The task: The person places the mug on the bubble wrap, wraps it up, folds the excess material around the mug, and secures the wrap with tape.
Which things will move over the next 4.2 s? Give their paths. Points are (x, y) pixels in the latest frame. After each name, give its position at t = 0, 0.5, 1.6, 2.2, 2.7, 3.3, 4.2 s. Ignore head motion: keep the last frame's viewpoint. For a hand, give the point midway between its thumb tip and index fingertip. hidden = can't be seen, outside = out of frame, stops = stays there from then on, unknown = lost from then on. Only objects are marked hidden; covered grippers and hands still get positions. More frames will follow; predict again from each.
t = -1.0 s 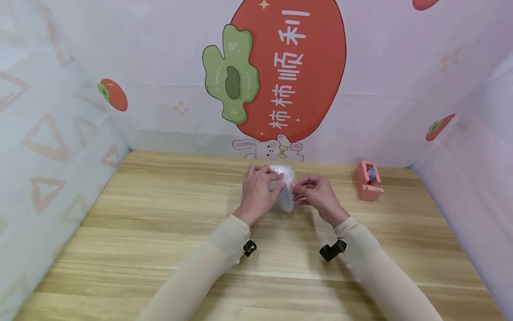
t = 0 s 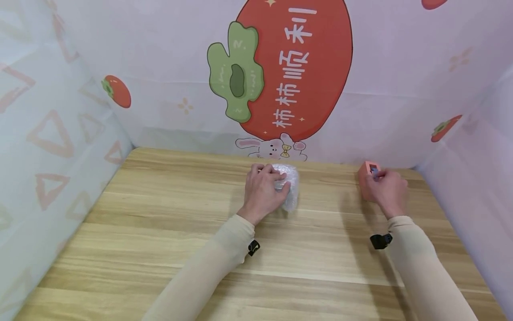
right hand: (367, 178) (375, 193) (377, 184) (378, 187) (379, 190) (389, 191) (387, 193)

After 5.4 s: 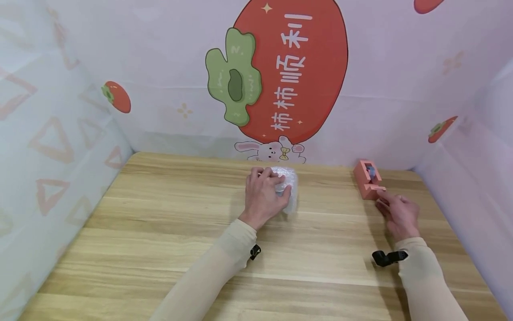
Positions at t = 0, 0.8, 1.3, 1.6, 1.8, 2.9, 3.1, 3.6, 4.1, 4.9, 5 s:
strip of clear tape: (378, 193) (377, 193) (372, 193) (355, 189) (340, 188) (312, 184) (314, 187) (310, 188) stops
right hand: (384, 197) (379, 199) (374, 199) (359, 194) (344, 194) (313, 186) (314, 190) stops

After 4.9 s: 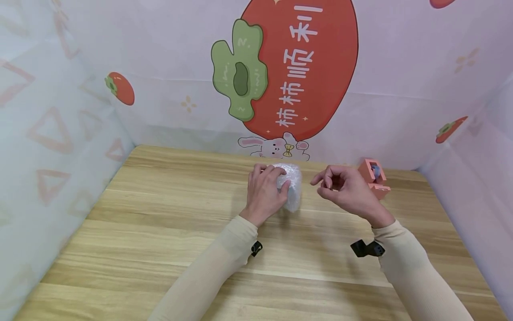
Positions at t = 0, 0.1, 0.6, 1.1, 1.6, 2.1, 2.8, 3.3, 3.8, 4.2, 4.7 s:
strip of clear tape: (314, 185) (314, 185) (301, 180) (290, 178) (286, 178) (288, 178) (293, 180) (297, 183) stops
right hand: (320, 189) (319, 190) (302, 182) (291, 175) (289, 177) (294, 178) (303, 184) (301, 187) (299, 188) (298, 190) (298, 193)

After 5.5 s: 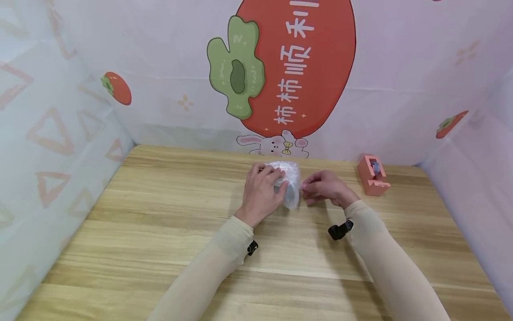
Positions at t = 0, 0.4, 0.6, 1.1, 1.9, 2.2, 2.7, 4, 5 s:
left hand: (282, 178) (282, 176) (279, 172) (267, 166) (277, 172) stops
right hand: (299, 187) (298, 178) (293, 175) (291, 176) (295, 189) (315, 186) (376, 186) (379, 178) (380, 183)

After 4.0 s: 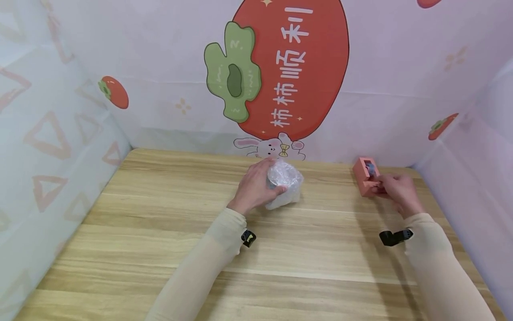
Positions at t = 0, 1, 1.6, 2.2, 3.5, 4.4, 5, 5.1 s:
strip of clear tape: hidden (374, 187) (375, 191) (376, 193) (374, 192) (374, 191) (371, 196) (369, 199)
right hand: (374, 179) (375, 184) (379, 191) (371, 195) (372, 195) (373, 195) (373, 202) (371, 203)

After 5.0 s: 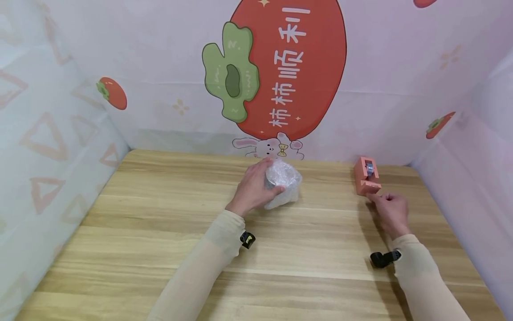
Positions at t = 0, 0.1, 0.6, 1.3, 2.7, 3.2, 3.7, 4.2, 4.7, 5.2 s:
strip of clear tape: (370, 195) (368, 198) (329, 186) (280, 170) (280, 171) (283, 172) (286, 173) (288, 173) stops
right hand: (371, 201) (370, 202) (335, 189) (284, 169) (280, 168) (289, 175) (292, 176) (294, 178) stops

